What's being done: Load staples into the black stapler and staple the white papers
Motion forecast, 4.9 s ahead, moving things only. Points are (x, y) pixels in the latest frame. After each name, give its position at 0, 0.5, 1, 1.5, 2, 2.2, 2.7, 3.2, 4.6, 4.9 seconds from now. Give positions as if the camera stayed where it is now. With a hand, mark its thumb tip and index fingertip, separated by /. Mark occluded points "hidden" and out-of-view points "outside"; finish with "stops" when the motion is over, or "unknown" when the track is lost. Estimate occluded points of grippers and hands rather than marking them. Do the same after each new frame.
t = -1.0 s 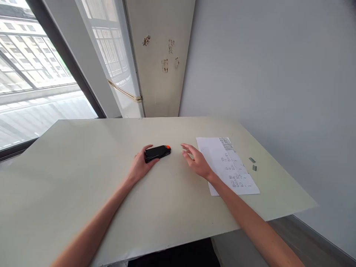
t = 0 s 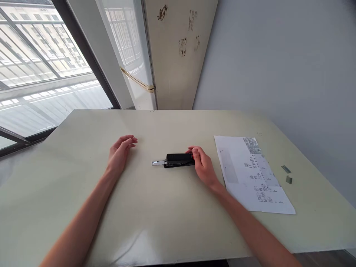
black stapler with orange button: (180, 159) (177, 172) (182, 165) (181, 162) (153, 139) (142, 133) (147, 131) stops
white printed papers: (250, 173) (250, 173) (250, 173) (250, 173) (250, 173) (250, 173) (250, 173) (250, 173) (231, 197) (206, 206)
short silver staple strip: hidden hidden hidden hidden hidden (146, 162) (153, 165) hidden hidden hidden
left hand: (132, 139)/(133, 137) (150, 148)/(158, 149) (149, 149)/(155, 149) (160, 162)/(164, 153) (143, 149)/(149, 151) (141, 148)/(149, 148) (146, 148)/(161, 148) (151, 145)/(164, 150) (215, 193)/(221, 181) (200, 192)/(206, 175)
right hand: (194, 149)/(187, 150) (179, 163)/(176, 170) (182, 160)/(182, 158) (183, 163)/(184, 156) (153, 140)/(152, 136) (143, 134)/(141, 126) (153, 168)/(151, 162) (273, 174)/(274, 169) (280, 167)/(275, 165) (279, 168)/(276, 162)

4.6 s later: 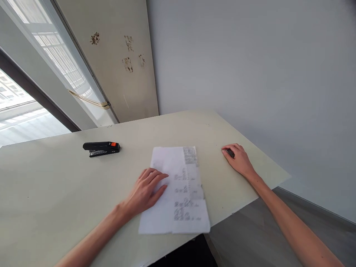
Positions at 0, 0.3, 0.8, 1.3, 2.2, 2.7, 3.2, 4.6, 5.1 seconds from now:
black stapler with orange button: (102, 148) (102, 148) (102, 148) (102, 148) (102, 148) (102, 148) (102, 148) (147, 162) (177, 169)
white printed papers: (175, 188) (151, 203) (124, 215) (106, 214) stops
left hand: (169, 190)/(172, 178) (155, 195)/(160, 177) (132, 197)/(135, 182) (124, 191)/(130, 177) (113, 186)/(115, 175) (113, 188)/(115, 176) (114, 185)/(110, 170) (146, 164)/(144, 158) (177, 174)/(175, 162)
right hand: (224, 151)/(222, 150) (224, 152)/(223, 148) (202, 151)/(204, 144) (147, 145)/(146, 140) (118, 137)/(115, 140) (149, 143)/(146, 145) (167, 155)/(166, 153) (171, 150)/(169, 150) (172, 150)/(171, 150)

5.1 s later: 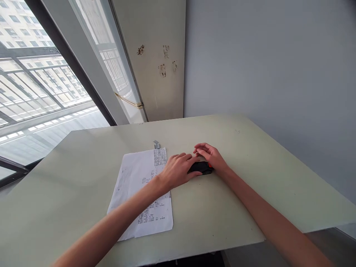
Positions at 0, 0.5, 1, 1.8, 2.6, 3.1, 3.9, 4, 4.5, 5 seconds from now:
black stapler with orange button: (199, 168) (195, 170) (194, 169) (191, 170) (192, 167) stops
long silver staple strip: (156, 142) (156, 142) (156, 142) (156, 142) (156, 142) (156, 142) (157, 147) (161, 155) (169, 166) (172, 171)
left hand: (199, 173)/(198, 161) (173, 185)/(173, 162) (183, 179)/(180, 172) (181, 175)/(178, 175) (169, 175)/(167, 176) (153, 142)/(156, 139) (155, 147)/(158, 149) (160, 154)/(163, 154) (167, 167)/(171, 165) (171, 171)/(173, 170)
right hand: (197, 148)/(195, 148) (197, 148)/(194, 152) (196, 148)/(193, 151) (189, 165)/(187, 164) (190, 171)/(189, 167) stops

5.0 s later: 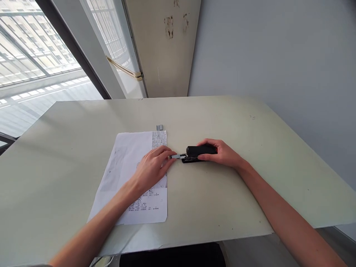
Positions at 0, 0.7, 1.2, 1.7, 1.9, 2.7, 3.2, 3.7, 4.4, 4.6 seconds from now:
long silver staple strip: (176, 156) (176, 158) (173, 152) (175, 156) (176, 157) (175, 157) (174, 157) (174, 157) (176, 162) (178, 167)
left hand: (175, 157)/(177, 156) (175, 158)/(178, 156) (171, 153)/(175, 151) (175, 157)/(178, 154) (174, 157)/(175, 155) (174, 158)/(174, 156) (174, 157)/(174, 156) (173, 158)/(173, 156) (172, 166)/(171, 165) (176, 171)/(174, 170)
right hand: (197, 158)/(196, 151) (197, 158)/(196, 152) (197, 158)/(196, 151) (197, 158)/(195, 152) (197, 159)/(195, 152) (197, 159)/(196, 152) (197, 159)/(195, 152) (197, 159)/(195, 152) (198, 161)/(197, 154) (197, 166)/(198, 159)

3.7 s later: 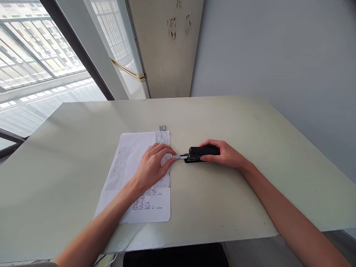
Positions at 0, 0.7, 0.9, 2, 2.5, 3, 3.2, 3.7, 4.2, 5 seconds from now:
black stapler with orange button: (202, 153) (203, 155) (203, 158) (194, 165) (196, 168) (195, 167) (195, 166) (194, 162) stops
white printed papers: (138, 176) (138, 176) (138, 176) (138, 176) (137, 181) (137, 183) (137, 188) (144, 196) (144, 202) (155, 206)
long silver staple strip: (177, 156) (179, 162) (181, 166) hidden hidden hidden hidden hidden hidden hidden
left hand: (176, 157)/(176, 155) (175, 166)/(174, 165) (179, 170)/(177, 169) (182, 171)/(178, 161) (156, 147)/(145, 141) (152, 140)/(146, 143) (149, 138)/(145, 143) (159, 143)/(154, 145) (158, 149)/(158, 145) (179, 194)/(189, 177)
right hand: (200, 158)/(198, 152) (201, 161)/(200, 154) (200, 165)/(201, 159) (192, 172)/(194, 163) (193, 174)/(194, 165) (193, 173)/(193, 164) stops

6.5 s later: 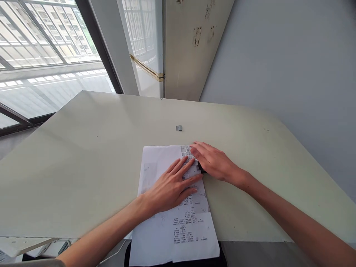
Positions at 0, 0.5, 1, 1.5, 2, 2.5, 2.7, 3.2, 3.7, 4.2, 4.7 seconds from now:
black stapler with orange button: (202, 168) (200, 168) (201, 169) (203, 169) (202, 170) (201, 170) (228, 165) (201, 166) (212, 160) (215, 155) (215, 153)
white printed papers: (172, 203) (173, 203) (173, 202) (173, 202) (174, 202) (174, 201) (173, 201) (171, 200) (152, 190) (148, 188) (150, 183)
left hand: (196, 191)/(205, 177) (197, 190)/(206, 177) (198, 190)/(205, 177) (198, 191)/(204, 176) (198, 191)/(203, 176) (198, 191)/(203, 176) (197, 190)/(205, 177) (195, 189)/(201, 175) (174, 182)/(185, 169) (162, 167)/(166, 147) (174, 163)/(175, 142)
right hand: (191, 148)/(187, 148) (189, 151)/(188, 148) (191, 152)/(188, 149) (192, 151)/(189, 149) (191, 152)/(188, 150) (191, 153)/(188, 147) (190, 154)/(187, 145) (198, 147)/(190, 143) (210, 163)/(209, 156) (215, 157)/(214, 151) (214, 156)/(214, 150)

